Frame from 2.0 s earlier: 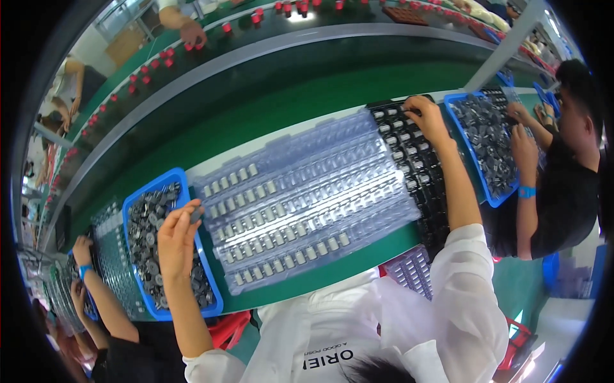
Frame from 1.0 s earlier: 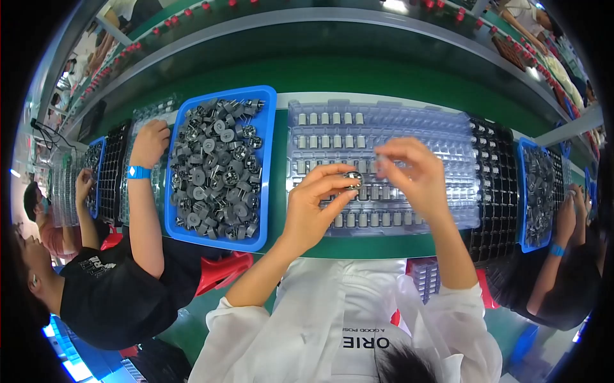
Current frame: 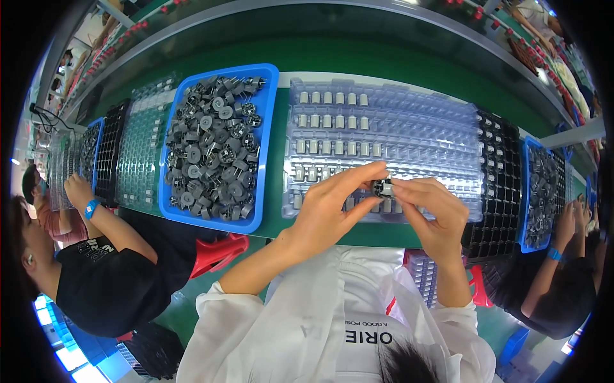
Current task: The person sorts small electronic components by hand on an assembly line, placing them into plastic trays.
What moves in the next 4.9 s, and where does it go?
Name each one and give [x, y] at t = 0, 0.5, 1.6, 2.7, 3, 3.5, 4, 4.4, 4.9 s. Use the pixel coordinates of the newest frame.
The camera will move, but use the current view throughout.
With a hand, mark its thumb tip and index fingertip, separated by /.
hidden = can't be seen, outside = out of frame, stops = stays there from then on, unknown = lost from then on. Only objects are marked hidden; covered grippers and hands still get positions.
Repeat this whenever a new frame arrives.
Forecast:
gray round plastic base: hidden hidden [277, 131] [370, 177] [380, 192] [382, 199] [377, 198] [396, 206] [497, 194]
small silver motor: hidden hidden hidden [397, 182] [396, 193] [390, 199] [383, 198] [399, 207] [499, 195]
left hand: [373, 202]/[381, 162] [365, 205]/[372, 167] [272, 128]/[281, 114] [361, 195]/[372, 179] [372, 205]/[379, 163] [376, 212]/[383, 167] [372, 209]/[380, 170] [250, 168]/[256, 149] [217, 127]/[219, 117]
right hand: [401, 200]/[397, 189] [384, 205]/[384, 189] [499, 186]/[501, 177] [400, 189]/[400, 171] [403, 206]/[404, 191] [400, 209]/[399, 198] [393, 209]/[392, 196] [399, 221]/[406, 209] [497, 202]/[503, 196]

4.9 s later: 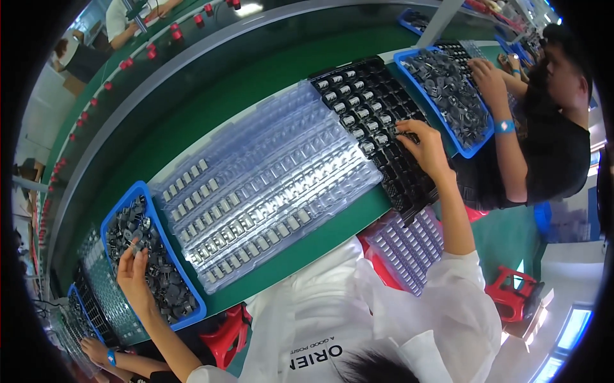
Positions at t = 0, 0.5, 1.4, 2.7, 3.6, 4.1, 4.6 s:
gray round plastic base: [140, 245] [208, 246] [245, 235] [260, 243] [256, 248] [350, 165] [371, 154]
small silver motor: hidden hidden [259, 220] [267, 240] [258, 246] [352, 165] [374, 154]
left hand: [136, 254]/[134, 245] [202, 252]/[198, 239] [247, 249]/[243, 234] [266, 256]/[246, 226] [258, 258]/[245, 230] [147, 238]/[143, 228] [139, 235]/[140, 227]
right hand: [401, 138]/[401, 128] [346, 175]/[327, 164] [267, 229]/[256, 220] [281, 241]/[270, 238] [271, 252]/[260, 244] [359, 179]/[357, 165] [383, 167]/[378, 159]

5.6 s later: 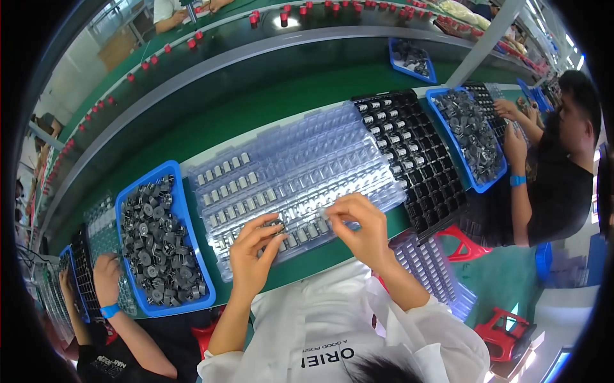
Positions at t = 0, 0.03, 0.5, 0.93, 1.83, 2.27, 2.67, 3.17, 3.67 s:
gray round plastic base: [277, 226] [278, 226] [283, 213] [283, 223] [295, 232] [295, 232] [291, 238] [367, 190] [413, 175]
small silver motor: [326, 214] [319, 219] [312, 233] [313, 219] [308, 227] [308, 227] [301, 232] [369, 191] [415, 176]
gray round plastic base: hidden hidden hidden hidden hidden hidden hidden [148, 217] [187, 227]
left hand: [279, 238]/[280, 227] [279, 238]/[280, 227] [288, 224]/[287, 213] [283, 237]/[283, 226] [297, 245]/[281, 208] [298, 245]/[285, 209] [287, 252]/[279, 220] [157, 223]/[150, 209] [180, 216]/[183, 209]
right hand: [332, 219]/[328, 212] [330, 217]/[324, 210] [319, 234]/[309, 223] [317, 231]/[312, 219] [314, 232]/[309, 227] [314, 232]/[308, 228] [304, 245]/[296, 233] [374, 202]/[374, 188] [419, 186]/[418, 178]

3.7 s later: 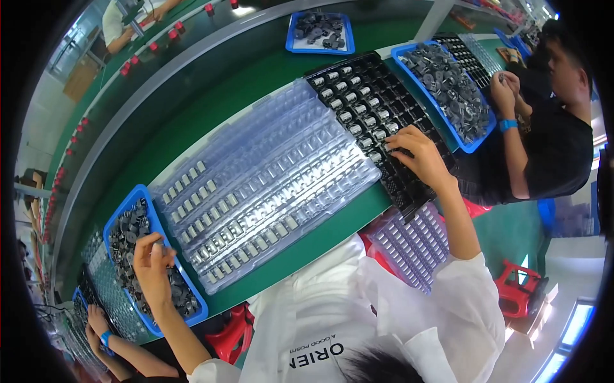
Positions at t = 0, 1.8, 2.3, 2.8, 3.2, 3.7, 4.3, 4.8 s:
gray round plastic base: [165, 252] [215, 234] [222, 239] [225, 240] [230, 233] [238, 230] [243, 237] [252, 237]
small silver motor: [231, 200] [231, 200] [232, 203] [233, 206] [249, 220] [243, 225] [242, 236] [250, 238]
left hand: [155, 243]/[157, 236] [225, 243]/[215, 225] [229, 249]/[223, 235] [231, 250]/[226, 238] [237, 247]/[232, 237] [246, 243]/[215, 210] [251, 247]/[222, 212] [200, 243]/[192, 223]

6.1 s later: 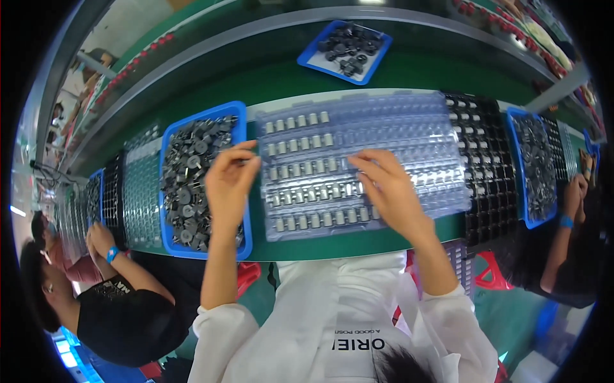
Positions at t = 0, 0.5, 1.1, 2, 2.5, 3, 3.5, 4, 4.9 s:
gray round plastic base: [240, 163] [299, 174] [316, 181] [333, 205] [333, 206] [351, 212] [465, 189] hidden hidden
small silver motor: hidden hidden [348, 174] [322, 209] [319, 210] [335, 217] [478, 191] hidden hidden
left hand: [256, 163]/[251, 157] [304, 189]/[304, 179] [326, 191]/[327, 177] [333, 219]/[324, 177] [333, 219]/[326, 179] [317, 218]/[321, 188] [222, 172]/[223, 161] [216, 175]/[216, 164] [213, 164]/[214, 148]
right hand: [361, 179]/[352, 160] [340, 175]/[338, 163] [362, 171]/[362, 159] [353, 211]/[347, 203] [355, 210]/[348, 204] [361, 226]/[359, 212] [461, 202]/[468, 190] [497, 178]/[497, 170] [391, 219]/[389, 206]

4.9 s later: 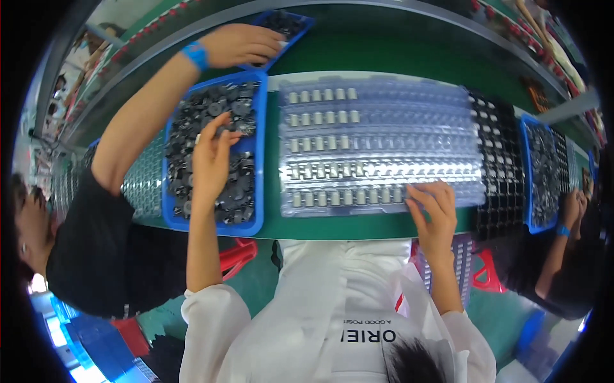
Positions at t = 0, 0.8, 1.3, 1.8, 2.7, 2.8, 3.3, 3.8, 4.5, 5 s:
gray round plastic base: [226, 130] [347, 188] [369, 190] [368, 193] [366, 197] [367, 199] [449, 189] [493, 180] hidden hidden
small silver motor: [398, 195] [384, 179] [379, 189] [375, 192] [369, 196] [370, 198] [449, 190] [495, 181] hidden hidden
gray round plastic base: hidden hidden hidden hidden hidden hidden hidden [245, 147] [298, 166] [357, 179]
left hand: [226, 130]/[228, 115] [360, 205]/[358, 175] [362, 206]/[360, 165] [365, 206]/[363, 163] [362, 211]/[361, 172] [350, 208]/[356, 178] [225, 147]/[223, 130] [245, 151]/[244, 137] [302, 181]/[293, 169] [353, 192]/[359, 180]
right hand: [408, 204]/[409, 190] [389, 192]/[388, 178] [389, 200]/[387, 187] [385, 200]/[382, 191] [379, 209]/[377, 196] [380, 215]/[378, 198] [448, 205]/[456, 189] [495, 192]/[497, 184] [453, 205]/[448, 191] [400, 201]/[400, 195]

